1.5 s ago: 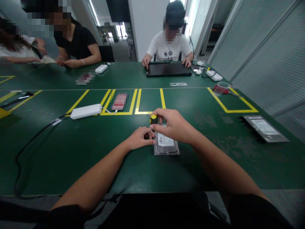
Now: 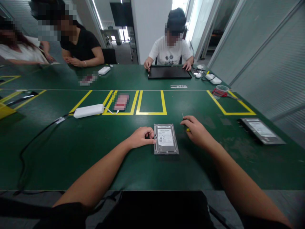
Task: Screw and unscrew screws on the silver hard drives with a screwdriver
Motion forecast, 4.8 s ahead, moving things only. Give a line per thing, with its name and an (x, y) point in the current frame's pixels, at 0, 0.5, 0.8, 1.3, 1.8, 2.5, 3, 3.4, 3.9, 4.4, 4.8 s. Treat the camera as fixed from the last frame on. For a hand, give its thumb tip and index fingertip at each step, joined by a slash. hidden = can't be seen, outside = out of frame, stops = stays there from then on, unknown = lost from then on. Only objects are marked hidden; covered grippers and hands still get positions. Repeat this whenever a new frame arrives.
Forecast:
yellow and black screwdriver: (186, 127) (185, 122) (186, 120) (183, 122) stops
right hand: (189, 129)/(180, 124) (188, 131)/(181, 128) (190, 132)/(180, 125) (225, 124)/(224, 122) (236, 125)/(234, 126) (232, 121)/(226, 117) (236, 126)/(232, 122) (245, 136)/(238, 131) (249, 133)/(241, 128) (250, 132)/(243, 131) (250, 132)/(245, 133)

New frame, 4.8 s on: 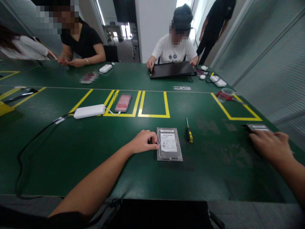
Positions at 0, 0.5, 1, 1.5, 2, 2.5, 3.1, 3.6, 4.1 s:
left hand: (159, 148)/(155, 144) (159, 148)/(155, 143) (158, 140)/(155, 140) (171, 144)/(173, 139) (179, 141)/(179, 138) (177, 135)/(176, 133) (168, 132)/(170, 133) (174, 133)/(175, 134) (180, 143)/(179, 143)
right hand: (257, 139)/(250, 140) (219, 121)/(219, 122) (176, 132)/(174, 134) (179, 137)/(178, 138) (180, 137)/(180, 139) (181, 136)/(176, 134) (187, 130)/(188, 127) (186, 132)/(186, 130) (186, 133)/(186, 130)

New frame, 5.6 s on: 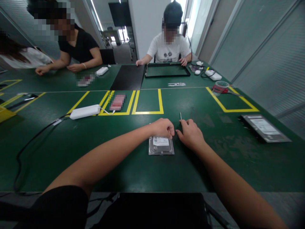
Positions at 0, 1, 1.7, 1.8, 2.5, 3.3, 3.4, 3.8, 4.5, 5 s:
yellow and black screwdriver: (182, 125) (185, 116) (187, 123) (187, 125) (183, 128) (178, 127) (177, 128) hidden hidden hidden
left hand: (170, 139)/(172, 136) (174, 153)/(168, 150) (175, 156)/(170, 149) (174, 156)/(171, 149) (172, 155)/(172, 147) (172, 155)/(173, 146) (172, 156)/(174, 146) (173, 155)/(174, 148) stops
right hand: (178, 130)/(181, 122) (196, 112)/(196, 110) (189, 114)/(188, 109) (189, 116)/(189, 109) (180, 121)/(184, 112) (179, 122)/(181, 112) (179, 122)/(180, 111) (177, 121)/(179, 112) (177, 114)/(176, 112) (179, 116)/(177, 111)

